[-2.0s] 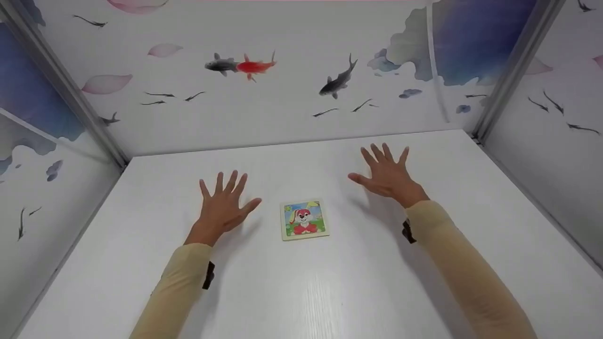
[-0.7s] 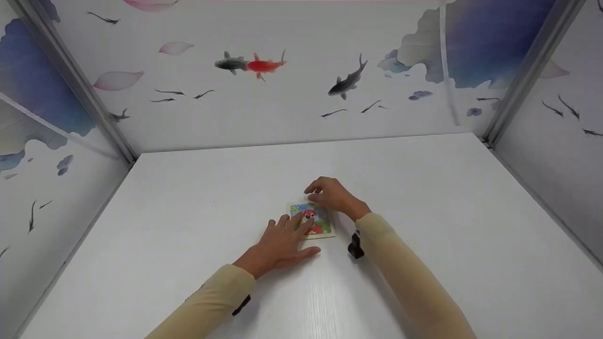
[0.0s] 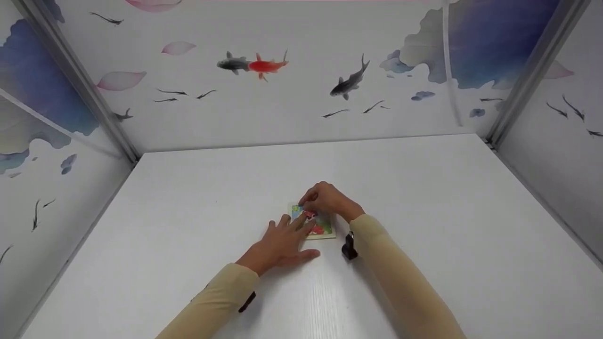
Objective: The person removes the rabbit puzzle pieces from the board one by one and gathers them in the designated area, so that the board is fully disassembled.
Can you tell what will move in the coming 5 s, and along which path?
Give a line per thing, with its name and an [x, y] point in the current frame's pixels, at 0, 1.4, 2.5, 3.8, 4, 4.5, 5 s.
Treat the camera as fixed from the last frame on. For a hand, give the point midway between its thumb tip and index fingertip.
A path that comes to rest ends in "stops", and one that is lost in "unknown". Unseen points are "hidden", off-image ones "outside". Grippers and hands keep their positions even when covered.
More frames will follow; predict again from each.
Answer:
green and blue corner puzzle piece: [297, 210] [297, 208] [321, 192] [357, 196] stops
right hand: [306, 207] [304, 202] [326, 186] [361, 191] [359, 191] [328, 189] [311, 203]

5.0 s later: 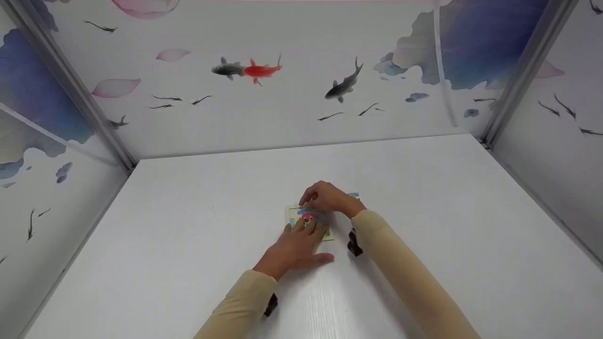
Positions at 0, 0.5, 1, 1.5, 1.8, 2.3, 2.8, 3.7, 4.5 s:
blue and red edge puzzle piece: [306, 212] [305, 212] [305, 209] [338, 188] [364, 188] [370, 197] stops
right hand: [308, 206] [308, 209] [306, 207] [341, 187] [366, 186] [372, 194] [371, 193] [323, 208] [321, 213]

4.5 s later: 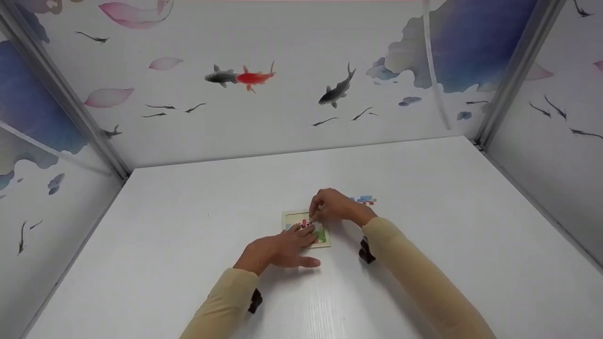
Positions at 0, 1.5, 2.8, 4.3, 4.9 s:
blue and yellow corner puzzle piece: [318, 218] [386, 199] hidden [384, 200] [384, 200]
right hand: [317, 218] [387, 193] [330, 197] [302, 224] [304, 218]

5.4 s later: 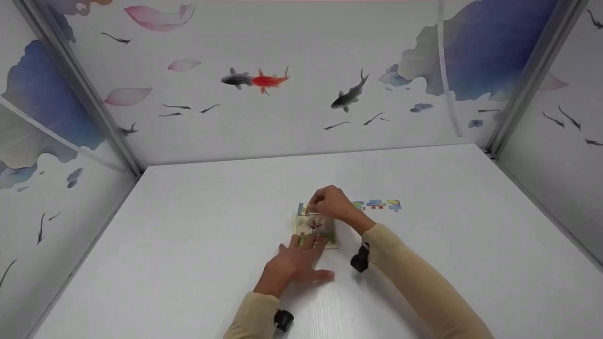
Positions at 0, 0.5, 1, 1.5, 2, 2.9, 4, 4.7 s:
puzzle piece with rabbit ear: [304, 209] [345, 208] [361, 218] stops
puzzle piece with rabbit face: [315, 226] [315, 226] [315, 226] [315, 226] [315, 226] [315, 230] [349, 209] [381, 216]
right hand: [314, 210] [351, 205] [368, 215] [370, 216] [335, 206] [317, 224] [352, 204] [385, 214]

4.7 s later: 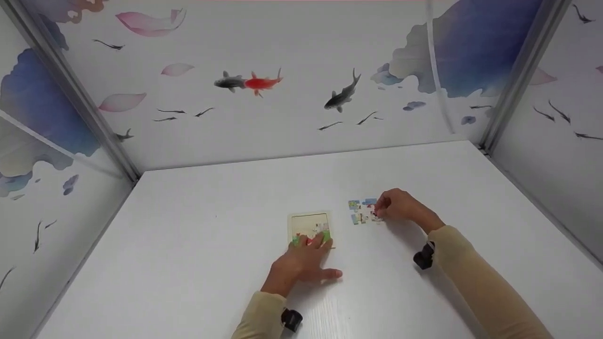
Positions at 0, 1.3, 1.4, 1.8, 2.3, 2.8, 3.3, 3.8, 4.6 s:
pale blue and white edge puzzle piece: [322, 227] [322, 227] [322, 227] [322, 227] [326, 219] [357, 213] [389, 212] [397, 216] [395, 216]
right hand: [381, 212] [330, 224] [329, 226] [329, 225] [334, 215] [363, 211] [392, 210] [399, 214] [368, 203]

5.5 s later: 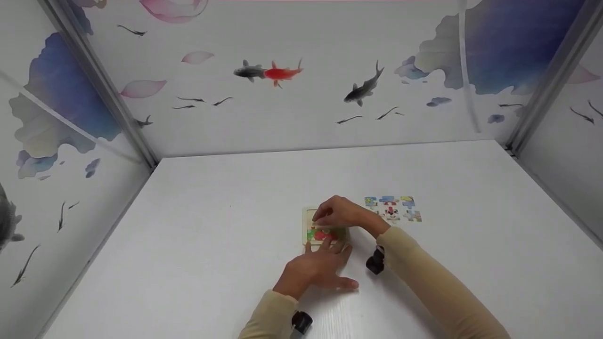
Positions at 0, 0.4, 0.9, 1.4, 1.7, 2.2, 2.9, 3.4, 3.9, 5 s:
green and red corner puzzle piece: [313, 234] [313, 234] [313, 230] [355, 218] [374, 231] [379, 230] hidden hidden hidden [378, 229]
red puzzle piece with rabbit body: [324, 234] [324, 234] [324, 234] [324, 234] [324, 234] [324, 234] [324, 234] [326, 234] [326, 234] [332, 221]
right hand: [320, 224] [319, 227] [318, 220] [359, 210] [376, 222] [381, 229] [347, 223] [331, 228] [331, 232] [337, 219]

